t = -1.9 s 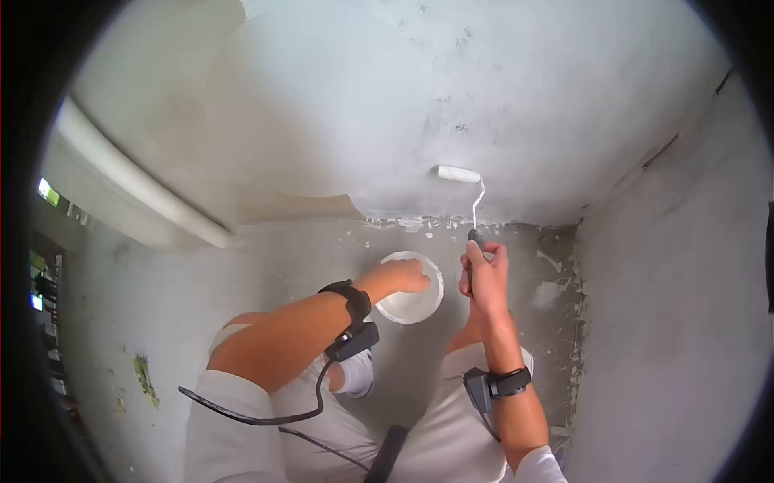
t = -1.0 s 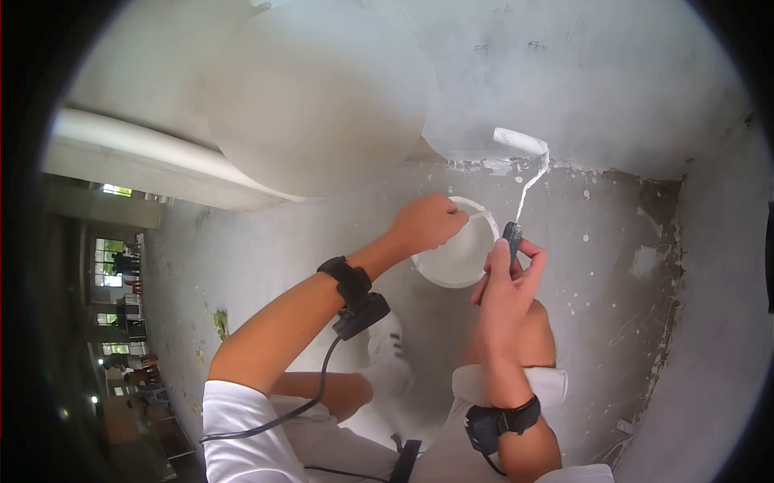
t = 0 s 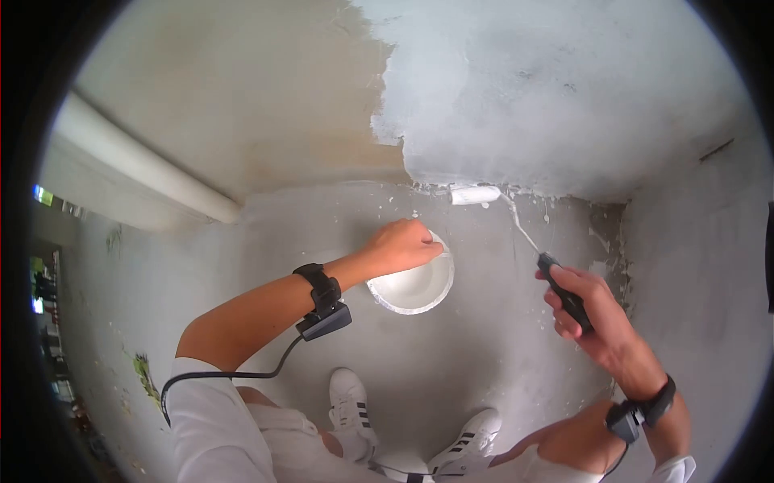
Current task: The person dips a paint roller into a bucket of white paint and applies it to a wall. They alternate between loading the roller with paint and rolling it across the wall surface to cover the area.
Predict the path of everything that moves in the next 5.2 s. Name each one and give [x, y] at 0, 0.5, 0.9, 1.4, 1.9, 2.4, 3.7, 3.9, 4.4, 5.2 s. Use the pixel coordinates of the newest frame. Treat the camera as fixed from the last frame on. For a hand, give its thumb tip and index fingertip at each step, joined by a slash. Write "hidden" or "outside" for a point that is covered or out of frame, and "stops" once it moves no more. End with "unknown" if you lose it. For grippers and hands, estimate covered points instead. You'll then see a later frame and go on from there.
small paint roller with dark handle: [521, 229] [513, 260] [520, 215] [444, 224] [449, 200] [436, 205] [457, 184] [444, 198] [488, 206] [449, 294]
left hand: [430, 248]/[409, 256] [432, 254]/[412, 260] [427, 253]/[414, 260] [423, 267]/[406, 279] [425, 273]/[405, 285] [427, 272]/[404, 281] [413, 298]/[397, 301] [419, 299]/[406, 299] [414, 288]/[404, 282] [391, 230]/[385, 228]
right hand: [560, 268]/[552, 281] [542, 272]/[536, 282] [531, 231]/[532, 241] [461, 245]/[457, 254] [462, 215]/[457, 223] [444, 221]/[442, 226] [479, 190]/[483, 197] [459, 204]/[460, 209] [521, 254]/[520, 245] [521, 306]/[505, 297]

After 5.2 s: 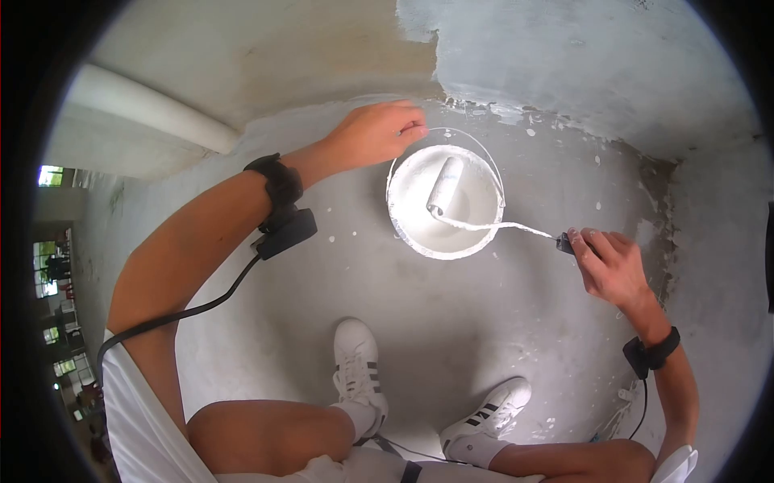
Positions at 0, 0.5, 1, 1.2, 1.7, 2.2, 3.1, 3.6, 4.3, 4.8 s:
small paint roller with dark handle: [498, 225] [484, 223] [473, 225] [471, 223] [470, 218] [475, 226] [475, 223] [476, 219] [453, 200] [444, 180]
white paint bucket: [445, 202] [445, 203] [441, 203] [442, 203] [444, 202] [445, 204] [448, 204] [446, 204] [440, 197] [441, 179]
left hand: [423, 132]/[414, 131] [423, 133]/[415, 136] [421, 134]/[414, 136] [421, 135]/[413, 137] [431, 136]/[418, 137] [426, 135]/[419, 138] [433, 135]/[421, 136] [429, 133]/[424, 137] [425, 139]/[433, 139] [404, 142]/[412, 141]
right hand: [589, 251]/[575, 235] [556, 223]/[539, 206] [529, 228]/[536, 209] [521, 223]/[529, 207] [516, 225]/[522, 211] [517, 232]/[523, 219] [516, 231]/[522, 218] [521, 222]/[528, 214] [518, 224]/[495, 199] [489, 222]/[475, 190]

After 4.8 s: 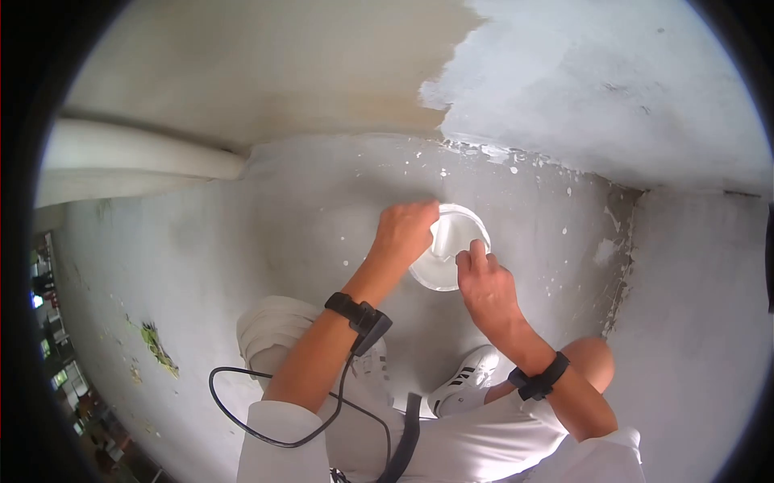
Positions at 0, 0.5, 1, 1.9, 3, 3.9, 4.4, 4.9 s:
small paint roller with dark handle: [451, 255] [476, 273] [468, 276] [467, 279] [473, 292] [473, 222] [455, 211] [459, 219]
white paint bucket: [447, 248] [439, 267] [436, 268] [436, 268] [432, 264] [376, 212] [374, 216] [389, 233]
left hand: [422, 221]/[428, 218] [396, 249]/[395, 246] [299, 266]/[280, 254] [348, 422]/[341, 438] [410, 238]/[406, 238] [381, 213]/[378, 216] [363, 209]/[362, 211] [339, 235]/[329, 219]
right hand: [479, 284]/[472, 267] [505, 288]/[502, 278] [494, 290]/[493, 279] [494, 286]/[492, 276] [530, 307]/[531, 302] [502, 269]/[515, 287] [481, 262]/[492, 274] [487, 269]/[506, 277]

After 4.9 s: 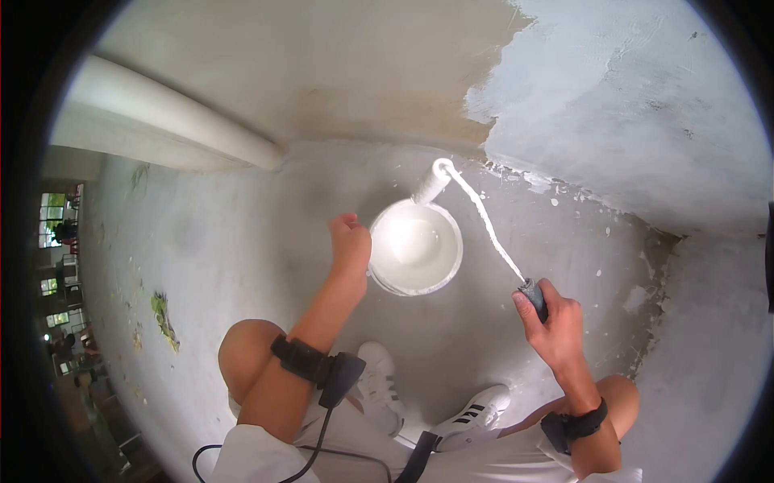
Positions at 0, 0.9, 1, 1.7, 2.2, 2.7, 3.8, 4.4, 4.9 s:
small paint roller with dark handle: [493, 237] [477, 262] [477, 260] [528, 170] [507, 179] [492, 184] [531, 197] [498, 192] [510, 188]
left hand: [363, 236]/[357, 219] [356, 189]/[357, 196] [351, 186]/[352, 194] [351, 175]/[356, 180] [347, 175]/[353, 180] [336, 172]/[346, 175] [323, 154]/[338, 156] [247, 211]/[272, 204] [252, 334]/[273, 329]
right hand: [517, 294]/[535, 307] [506, 309]/[521, 337] [510, 307]/[522, 336] [530, 224]/[517, 253] [505, 212]/[498, 234] [490, 203]/[487, 220] [538, 232]/[530, 258] [496, 204]/[496, 216] [493, 197]/[491, 205]

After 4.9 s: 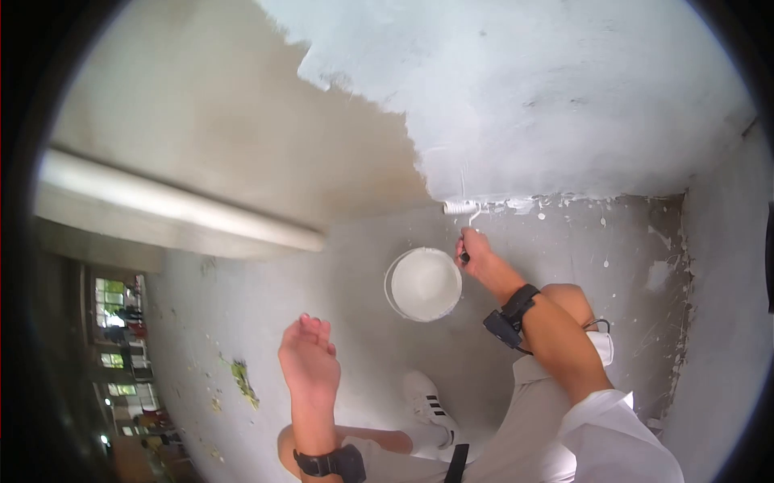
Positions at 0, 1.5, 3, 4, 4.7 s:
small paint roller with dark handle: [470, 221] [447, 197] [466, 196] [444, 67] [545, 175]
left hand: [296, 323]/[307, 321] [237, 272]/[252, 267] [231, 272]/[248, 268] [236, 274]/[251, 271] [238, 275]/[254, 269]
right hand: [461, 231]/[459, 238] [452, 232]/[454, 254] [471, 224]/[471, 244] [479, 163]/[467, 224] [551, 222]/[549, 251]

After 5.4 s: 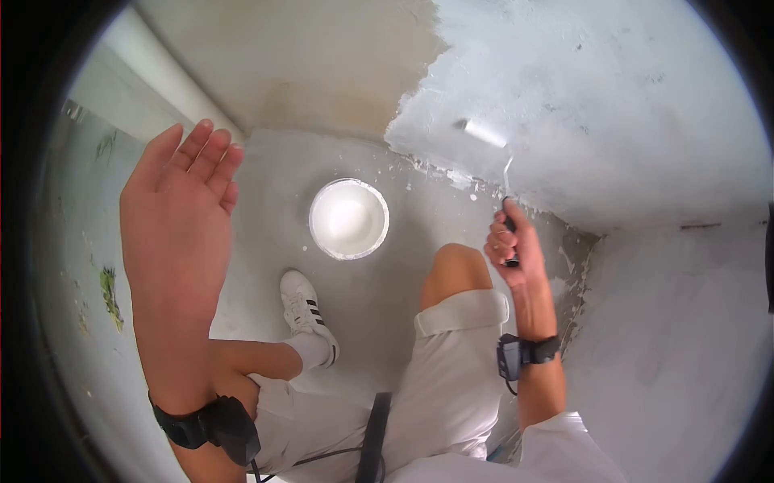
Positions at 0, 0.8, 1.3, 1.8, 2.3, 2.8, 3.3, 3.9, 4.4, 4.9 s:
small paint roller with dark handle: [505, 173] [441, 184] [438, 180] [452, 140] [439, 146] [409, 149] [483, 54] [368, 158] [386, 121] [386, 149]
left hand: [181, 131]/[209, 129] [211, 128]/[238, 120] [336, 246]/[322, 239] [317, 209]/[299, 207] [299, 193]/[298, 193] [251, 184]/[254, 179] [266, 182]/[274, 177] [227, 216]/[224, 199] [211, 193]/[212, 182] [223, 165]/[224, 150]
right hand: [509, 201]/[502, 219] [445, 191]/[446, 201] [442, 183]/[439, 195] [476, 157]/[474, 171] [457, 155]/[458, 168] [421, 151]/[423, 160] [562, 65]/[572, 77] [363, 149]/[364, 151] [418, 113]/[419, 118] [400, 151]/[399, 157]

